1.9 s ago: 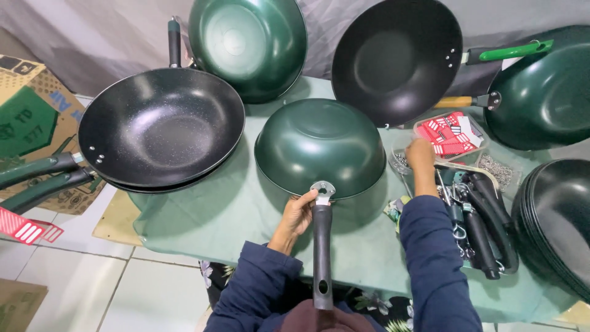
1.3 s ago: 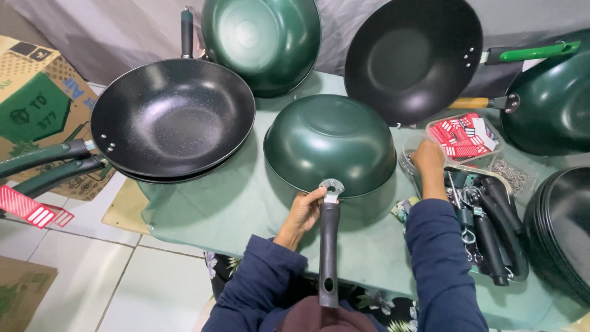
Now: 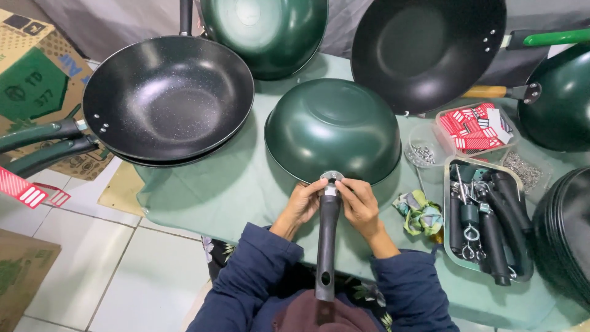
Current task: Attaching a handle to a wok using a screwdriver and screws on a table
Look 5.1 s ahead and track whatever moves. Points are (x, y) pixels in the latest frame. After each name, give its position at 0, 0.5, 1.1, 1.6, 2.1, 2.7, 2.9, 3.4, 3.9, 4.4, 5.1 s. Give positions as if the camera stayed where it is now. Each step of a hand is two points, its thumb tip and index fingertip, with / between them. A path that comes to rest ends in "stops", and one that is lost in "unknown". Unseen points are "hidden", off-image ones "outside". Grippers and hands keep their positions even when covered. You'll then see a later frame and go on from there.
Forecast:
green wok with black interior: (333, 132) (330, 133) (329, 131) (328, 131) (327, 131) (327, 131) (328, 131) (327, 131) (325, 133) (322, 138) (322, 132)
black and green wok handle: (327, 241) (326, 243) (323, 243) (325, 242) (323, 242) (322, 243) (322, 242) (322, 242) (320, 241) (311, 242) (315, 230)
left hand: (327, 180)/(324, 181) (329, 180)/(326, 180) (329, 178)/(325, 179) (326, 181)/(320, 182) (325, 182)/(319, 183) (328, 177)/(323, 178) (324, 180)/(320, 181) (322, 181)/(319, 181) (326, 179)/(322, 177) (318, 182)/(316, 180) (319, 167)/(315, 168)
right hand: (344, 186)/(337, 183) (341, 185)/(343, 177) (344, 185)/(337, 180) (337, 183)/(342, 177) (337, 183)/(342, 179) (340, 184)/(343, 179) (341, 184)/(341, 180) (354, 186)/(341, 184) (374, 178)/(358, 181) (330, 206)/(335, 197) (352, 215)/(349, 209)

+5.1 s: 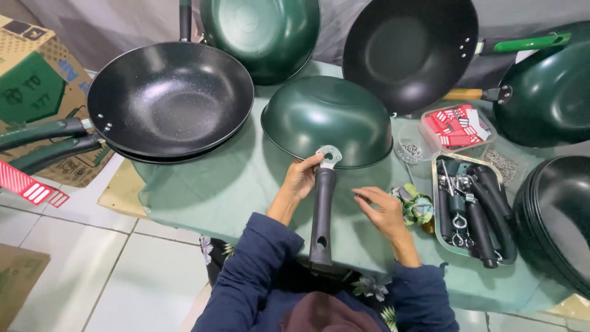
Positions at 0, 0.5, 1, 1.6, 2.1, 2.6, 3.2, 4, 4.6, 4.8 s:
green wok with black interior: (327, 121) (323, 113) (323, 107) stops
black and green wok handle: (323, 210) (318, 200) (318, 199) (310, 202) stops
left hand: (325, 153)/(321, 153) (317, 144)/(320, 147) (315, 141)/(319, 144) (308, 143)/(318, 144) stops
right hand: (355, 198)/(352, 192) (343, 146)/(338, 141) (334, 144)/(330, 139) (326, 141)/(329, 136) (325, 139)/(325, 136) (345, 135)/(329, 137) (350, 136)/(331, 142) (334, 142)/(326, 139) (332, 143)/(333, 143) (335, 143)/(328, 138)

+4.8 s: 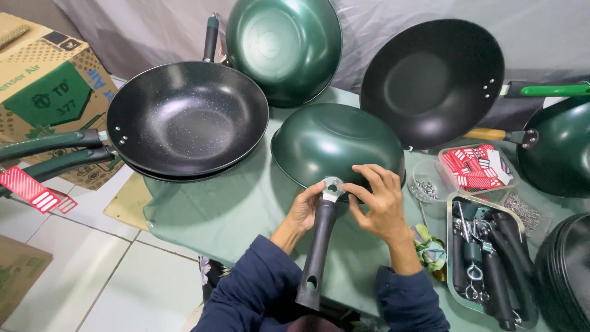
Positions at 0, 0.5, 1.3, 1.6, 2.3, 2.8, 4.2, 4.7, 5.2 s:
green wok with black interior: (337, 150) (338, 150) (342, 149) (342, 150) (344, 147) (344, 147) (346, 150) (348, 159) (347, 160)
black and green wok handle: (317, 246) (320, 246) (321, 247) (326, 246) (329, 242) (332, 242) (342, 247) (355, 263) (353, 265)
left hand: (324, 184)/(334, 184) (323, 184)/(333, 184) (324, 186)/(334, 186) (327, 188)/(333, 189) (328, 187)/(331, 187) (331, 185)/(329, 189) (339, 186)/(330, 194) (344, 201)/(346, 189) (344, 202)/(345, 190)
right hand: (350, 193)/(344, 188) (342, 190)/(344, 189) (345, 190)/(350, 185) (429, 166)/(429, 160) (423, 188)/(418, 181) (418, 188)/(414, 182) (436, 172)/(436, 167) (416, 209)/(417, 200) (358, 221)/(362, 213)

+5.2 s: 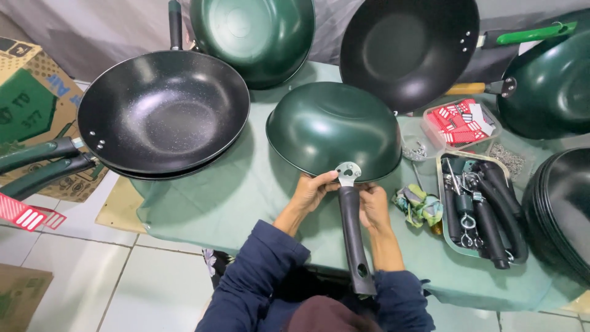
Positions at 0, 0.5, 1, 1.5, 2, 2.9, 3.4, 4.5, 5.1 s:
left hand: (336, 174)/(335, 161) (335, 172)/(333, 159) (334, 174)/(332, 158) (337, 178)/(333, 157) (338, 178)/(331, 155) (336, 177)/(329, 153) (328, 172)/(321, 151) (333, 173)/(327, 152) (333, 174)/(329, 154)
right hand: (352, 190)/(355, 182) (344, 169)/(347, 158) (342, 172)/(343, 160) (394, 206)/(392, 195) (399, 221)/(395, 210) (352, 176)/(347, 169) (413, 173)/(408, 167) (413, 138)/(417, 136) (344, 177)/(340, 172)

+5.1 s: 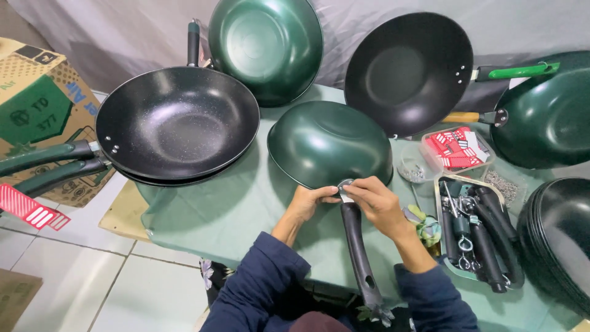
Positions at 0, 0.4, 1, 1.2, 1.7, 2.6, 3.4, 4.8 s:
right hand: (349, 193)/(345, 188) (339, 188)/(338, 186) (338, 189)/(338, 186) (339, 190)/(338, 188) (342, 187)/(339, 187) (340, 189)/(342, 188) (340, 192)/(341, 188) (362, 191)/(349, 195)

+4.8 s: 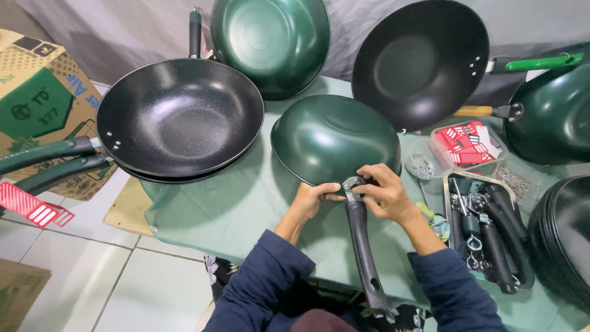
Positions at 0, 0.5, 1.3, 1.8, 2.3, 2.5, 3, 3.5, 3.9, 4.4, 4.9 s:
green wok with black interior: (336, 142) (335, 142) (334, 142) (336, 142) (337, 142) (336, 142) (337, 148) (355, 149) (361, 131) (370, 154) (350, 168)
black and green wok handle: (361, 244) (362, 243) (361, 243) (362, 243) (361, 241) (357, 235) (349, 246) (346, 245) (278, 205) (208, 159) (226, 176)
left hand: (337, 189)/(333, 169) (337, 188)/(334, 169) (337, 187)/(333, 166) (340, 187)/(335, 166) (335, 185)/(332, 167) (332, 183)/(331, 168) (306, 200)/(306, 196) (310, 178)/(319, 152) (316, 165)/(298, 139) (303, 182)/(296, 166) (308, 209)/(302, 195)
right hand: (367, 187)/(354, 191) (371, 184)/(350, 186) (370, 183)/(350, 186) (372, 183)/(350, 184) (398, 198)/(400, 192) (386, 189)/(375, 187) (374, 185)/(372, 199) (387, 178)/(376, 191) (377, 179)/(363, 174) (398, 210)/(424, 190) (411, 202)/(425, 183)

